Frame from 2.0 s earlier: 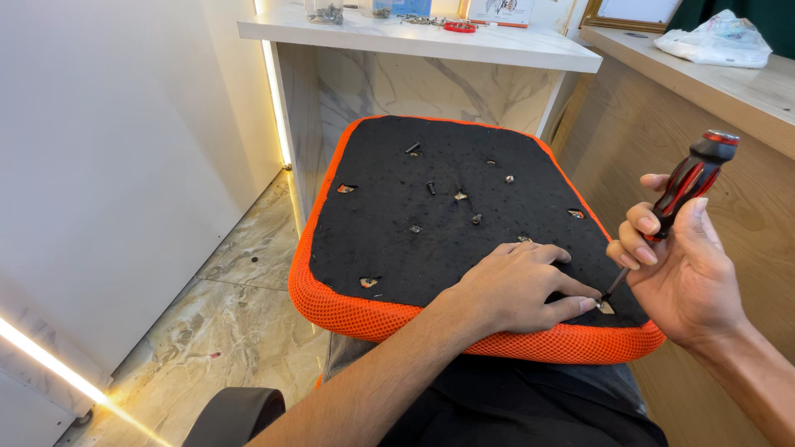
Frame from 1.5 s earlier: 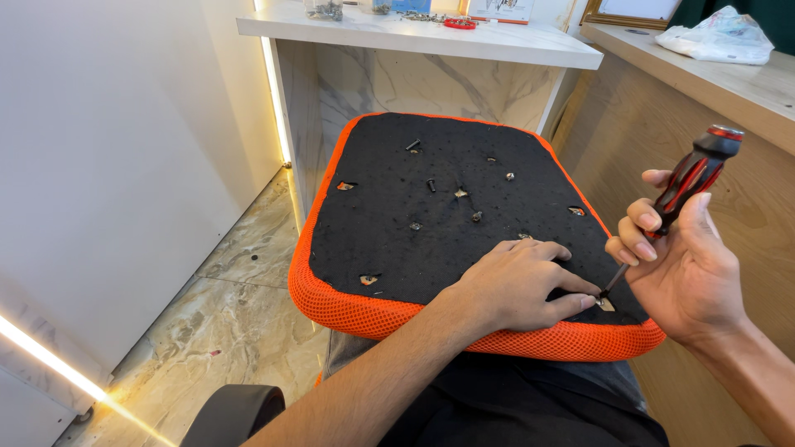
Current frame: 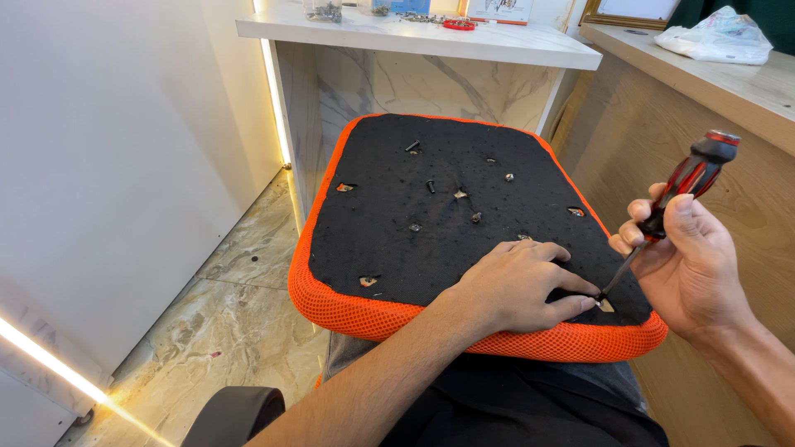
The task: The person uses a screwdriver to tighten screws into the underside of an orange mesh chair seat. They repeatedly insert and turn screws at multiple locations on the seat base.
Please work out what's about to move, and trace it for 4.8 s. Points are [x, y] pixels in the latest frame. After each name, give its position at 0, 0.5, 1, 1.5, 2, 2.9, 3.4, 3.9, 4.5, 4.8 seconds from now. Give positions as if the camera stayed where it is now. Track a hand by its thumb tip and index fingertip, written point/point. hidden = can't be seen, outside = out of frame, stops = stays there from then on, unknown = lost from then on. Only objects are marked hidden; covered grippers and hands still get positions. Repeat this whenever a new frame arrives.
red and black screwdriver: [676, 195] [673, 193] [673, 193] [669, 193] [660, 192] [651, 193] [665, 194] [669, 193] [664, 191] [655, 190]
right hand: [690, 198]/[654, 196] [690, 192]/[651, 196] [698, 190]/[643, 200] [704, 190]/[635, 193] [689, 196]/[628, 193] [676, 194]/[624, 188] [690, 189]/[631, 193] [699, 191]/[646, 193] [677, 196]/[648, 197] [675, 197]/[632, 188]

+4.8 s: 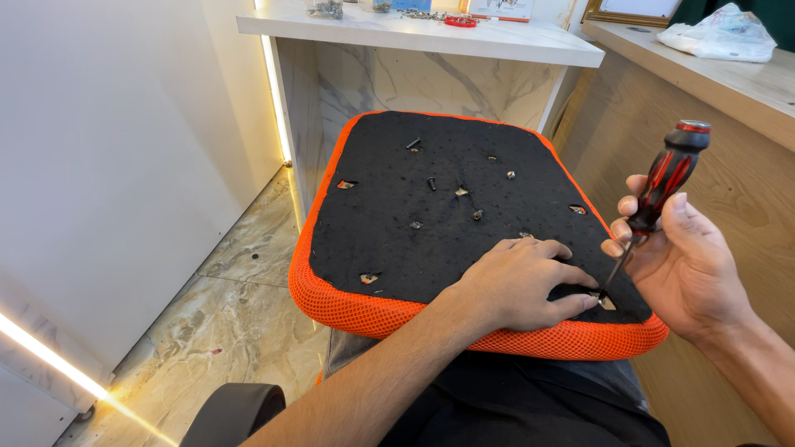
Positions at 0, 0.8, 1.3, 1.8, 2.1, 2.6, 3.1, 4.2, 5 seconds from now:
red and black screwdriver: [660, 187] [667, 189] [665, 190] [669, 190] [676, 191] [697, 198] [675, 190] [668, 189] [661, 189]
right hand: [681, 194]/[637, 185] [696, 187]/[628, 190] [690, 192]/[626, 192] [699, 192]/[640, 195] [684, 194]/[657, 205] [675, 194]/[659, 208] [669, 199]/[649, 194] [676, 204]/[645, 191] [684, 193]/[629, 197]

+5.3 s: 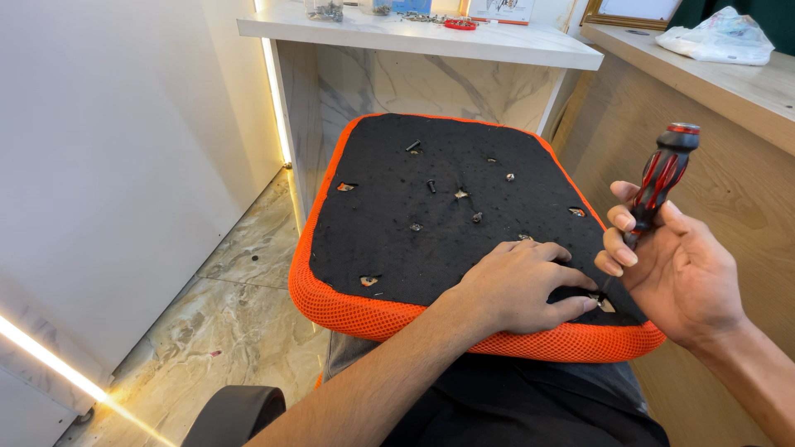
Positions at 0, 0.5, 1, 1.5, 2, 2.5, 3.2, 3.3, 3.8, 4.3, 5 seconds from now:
red and black screwdriver: [655, 190] [657, 190] [659, 189] [649, 189] [684, 200] [669, 194] [643, 189] [645, 188] [667, 189] [669, 191] [661, 193]
right hand: [670, 207]/[624, 196] [672, 203]/[624, 189] [683, 192]/[630, 192] [673, 199]/[619, 199] [716, 188]/[623, 186] [659, 203]/[635, 196] [661, 200]/[609, 196] [650, 209]/[621, 199] [694, 189]/[637, 190] [690, 195]/[645, 196] [669, 205]/[630, 211]

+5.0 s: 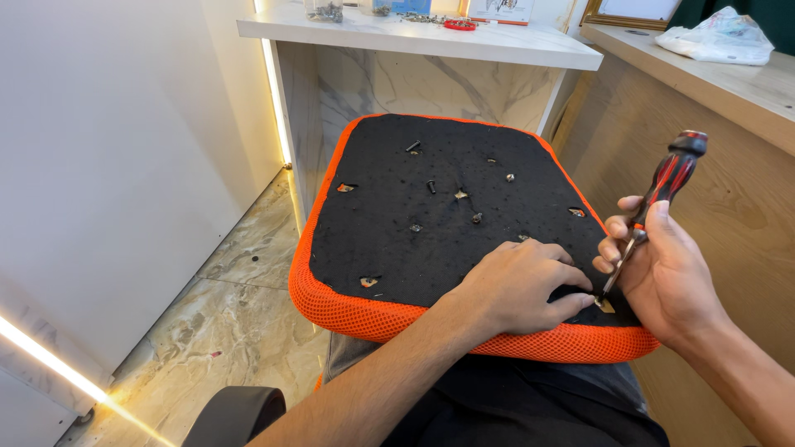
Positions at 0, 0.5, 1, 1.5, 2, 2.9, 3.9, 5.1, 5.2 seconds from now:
red and black screwdriver: [660, 194] [648, 218] [626, 216] [623, 215] [615, 216] [602, 217] [518, 206] [521, 212] [521, 212]
orange mesh chair seat: [457, 222] [457, 221] [463, 229] [465, 229] [465, 228] [468, 227] [471, 232] stops
black screw: [431, 187] [431, 187] [437, 185] [443, 184] [448, 182] hidden hidden [405, 270] [405, 272]
left hand: [585, 306]/[582, 295] [574, 291]/[570, 264] [489, 226]/[462, 182] [463, 209]/[443, 195] [450, 188]/[443, 182] [369, 206]/[363, 212] [405, 226]/[388, 229] [412, 278]/[415, 273] [414, 281]/[414, 272]
right hand: [667, 205]/[629, 211] [652, 207]/[629, 224] [651, 198]/[612, 230] [648, 198]/[608, 233] [637, 201]/[602, 233] [609, 208]/[590, 236] [525, 202]/[508, 232] [528, 208]/[512, 238] [528, 208]/[512, 238]

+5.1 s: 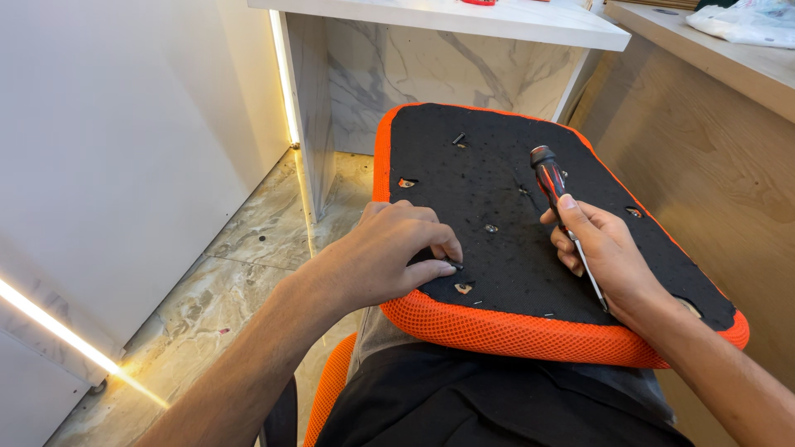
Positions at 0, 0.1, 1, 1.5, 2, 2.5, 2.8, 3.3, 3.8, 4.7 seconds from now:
red and black screwdriver: [558, 201] [557, 201] [556, 191] [521, 153] [550, 151] [561, 150] [563, 150] [568, 155] [519, 138] [497, 143]
black screw: [456, 266] [457, 268] [467, 279] stops
left hand: [450, 270]/[452, 264] [452, 273]/[451, 264] [468, 291]/[467, 272] [471, 284]/[462, 268] [476, 285]/[465, 262] [477, 286]/[471, 264] [477, 288]/[472, 266] [478, 286]/[471, 269] [482, 285]/[469, 273] [486, 287]/[470, 273]
right hand: [566, 198]/[546, 227] [566, 198]/[545, 227] [574, 192]/[541, 209] [524, 168]/[496, 166] [552, 172]/[515, 158] [557, 181]/[521, 161] [554, 181]/[522, 161] [551, 188]/[526, 167] [514, 170]/[482, 147] [466, 176]/[523, 102]

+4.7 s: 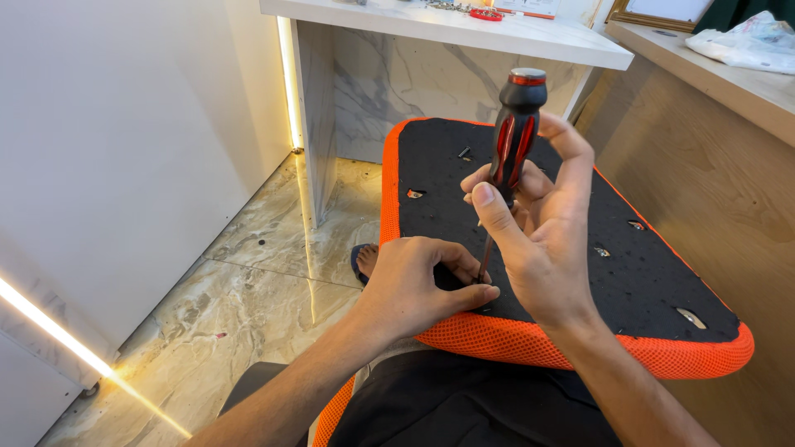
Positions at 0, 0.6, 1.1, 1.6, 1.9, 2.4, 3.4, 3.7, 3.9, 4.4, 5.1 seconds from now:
red and black screwdriver: [509, 155] [527, 147] [529, 158] [540, 154] [541, 157] [536, 157] [533, 161] [528, 162] [521, 171] [531, 173] [520, 174]
orange mesh chair seat: [532, 236] [532, 236] [532, 236] [532, 236] [532, 236] [532, 236] [525, 229] [523, 226] [520, 229] [515, 232] [535, 233]
black screw: [479, 282] [472, 278] [470, 280] [468, 278] [471, 280] [469, 279] [467, 280] [465, 284] [460, 286] [452, 288] [479, 283]
left hand: [494, 296]/[477, 282] [481, 294]/[473, 278] [453, 277]/[471, 252] [454, 275]/[466, 258] [455, 286]/[469, 264] [464, 294]/[469, 273] [471, 223]/[464, 199] [466, 226]/[453, 212] [461, 225]/[447, 205] [446, 228]/[373, 186] [443, 270]/[380, 224]
right hand: [479, 186]/[534, 117] [516, 158]/[540, 53] [514, 165]/[546, 70] [522, 166]/[562, 62] [513, 169]/[567, 72] [518, 171]/[556, 71] [497, 184]/[550, 78] [503, 186]/[550, 83] [487, 198]/[539, 93] [486, 198]/[562, 94] [487, 200]/[538, 97]

